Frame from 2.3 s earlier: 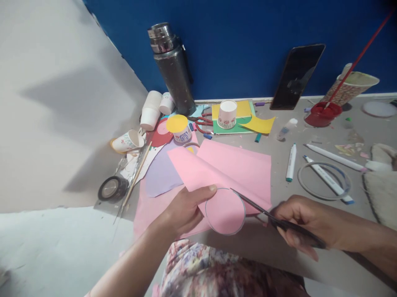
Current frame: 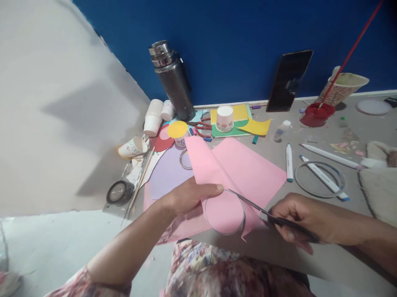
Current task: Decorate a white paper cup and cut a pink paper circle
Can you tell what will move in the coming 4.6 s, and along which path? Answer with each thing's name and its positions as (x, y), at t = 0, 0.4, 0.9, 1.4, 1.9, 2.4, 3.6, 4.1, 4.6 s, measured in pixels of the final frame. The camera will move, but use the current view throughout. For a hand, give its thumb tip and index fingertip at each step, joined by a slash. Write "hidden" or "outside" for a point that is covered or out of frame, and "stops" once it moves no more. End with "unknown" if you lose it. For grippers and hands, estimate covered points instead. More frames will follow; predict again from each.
black-handled scissors: (270, 216) (270, 216) (271, 217) (269, 208) (267, 210) (268, 208) (272, 202) (274, 191) (278, 189)
pink paper sheet: (242, 172) (243, 172) (245, 173) (249, 167) (248, 168) (250, 167) (255, 161) (254, 147) (256, 147)
pink paper circle: (225, 211) (224, 212) (223, 212) (226, 197) (226, 199) (227, 197) (228, 188) (232, 169) (235, 168)
left hand: (227, 189)/(228, 189) (228, 189)/(229, 191) (231, 190)/(232, 193) (228, 190)/(227, 194) (219, 177)/(221, 193) (228, 172)/(225, 187) (239, 160)/(225, 183) (244, 146)/(216, 164) (247, 145)/(223, 166)
right hand: (270, 238)/(291, 246) (270, 236)/(291, 245) (272, 235)/(286, 246) (269, 228)/(287, 233) (271, 234)/(280, 236) (271, 233)/(276, 235) (280, 228)/(286, 231) (283, 215)/(284, 221) (300, 204)/(285, 221)

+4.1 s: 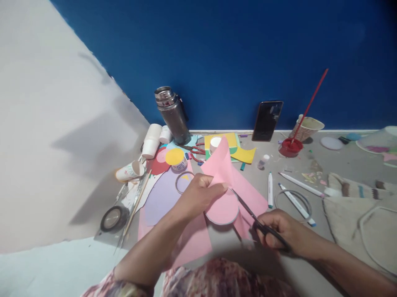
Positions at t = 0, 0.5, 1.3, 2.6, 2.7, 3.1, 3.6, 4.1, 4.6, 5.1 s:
pink paper sheet: (239, 186) (241, 185) (242, 187) (246, 197) (247, 197) (246, 196) stops
left hand: (232, 186)/(210, 199) (234, 184)/(216, 200) (232, 185)/(216, 198) (234, 190)/(213, 197) (236, 191)/(213, 197) (234, 192)/(221, 201) (233, 192)/(219, 203) (232, 194)/(217, 203) (232, 196)/(219, 203) (229, 198)/(218, 204)
right hand: (262, 246)/(266, 248) (273, 238)/(267, 249) (268, 239)/(268, 246) (263, 242)/(269, 251) (261, 241)/(268, 251) (262, 244)/(269, 248) (261, 244)/(268, 248) (261, 247)/(268, 249) (263, 245)/(268, 251) (260, 248)/(268, 253)

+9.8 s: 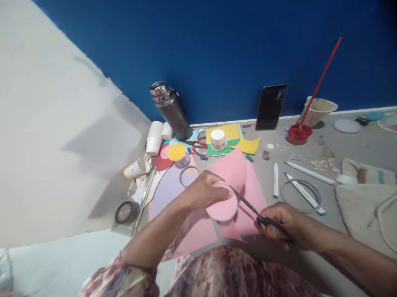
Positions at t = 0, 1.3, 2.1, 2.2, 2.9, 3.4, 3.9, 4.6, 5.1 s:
pink paper sheet: (244, 188) (244, 188) (244, 189) (244, 189) (243, 189) (243, 189) (243, 189) (243, 190) (241, 208)
pink paper circle: (221, 203) (221, 203) (222, 205) (221, 205) (220, 207) (220, 208) (219, 210) stops
left hand: (230, 196)/(219, 200) (235, 199)/(219, 199) (234, 195)/(218, 200) (234, 194)/(218, 200) (233, 199)/(218, 203) (234, 201)/(216, 202) (233, 205)/(215, 203) (229, 206)/(217, 205) (228, 206)/(219, 207)

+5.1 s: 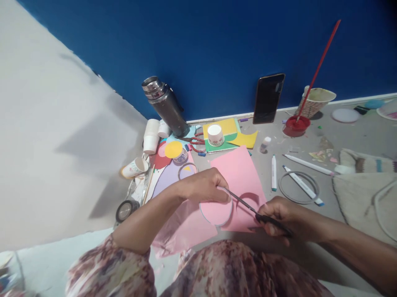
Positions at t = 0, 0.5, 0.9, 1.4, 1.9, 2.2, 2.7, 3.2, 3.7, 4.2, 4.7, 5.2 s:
black-handled scissors: (257, 214) (284, 182) (279, 179) (280, 166) (263, 180) (248, 192) (287, 168) (312, 202) (285, 205) (278, 212) (274, 211) (273, 217)
pink paper circle: (216, 207) (231, 188) (252, 189) (246, 183) (239, 176) (253, 202) (226, 177) (234, 180) (235, 179) (240, 184) (237, 176) (244, 185)
left hand: (226, 201)/(216, 203) (234, 177)/(226, 187) (255, 180)/(251, 187) (247, 186)/(240, 190) (234, 180)/(231, 182) (245, 197)/(246, 204) (225, 174)/(227, 174) (226, 178)/(222, 182) (225, 177)/(226, 181) (233, 185)/(233, 188) (235, 175)/(227, 177) (240, 184)/(233, 185)
right hand: (259, 231)/(269, 236) (277, 197)/(271, 197) (259, 196)/(264, 186) (264, 177)/(266, 178) (251, 193)/(256, 196) (252, 213)/(258, 223) (283, 180)/(280, 184) (331, 210)/(324, 204) (299, 205)/(304, 208) (294, 220)/(296, 225) (292, 220)/(291, 221) (259, 186)/(244, 172)

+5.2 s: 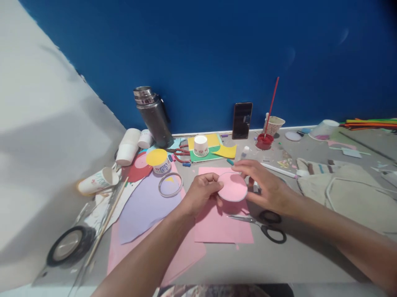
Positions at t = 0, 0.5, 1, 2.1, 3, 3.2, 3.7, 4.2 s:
left hand: (229, 184)/(221, 188) (242, 201)/(229, 170) (244, 201)/(233, 191) (234, 191)/(228, 184) (236, 190)/(233, 193) (236, 190)/(233, 193) (234, 191)/(232, 195) (240, 191)/(230, 194)
right hand: (245, 187)/(231, 172) (249, 185)/(240, 186) (248, 186)/(242, 189) (239, 188)/(244, 188) (239, 189)/(241, 185) (239, 190)/(240, 185) (235, 192)/(239, 193) (234, 195)/(243, 201)

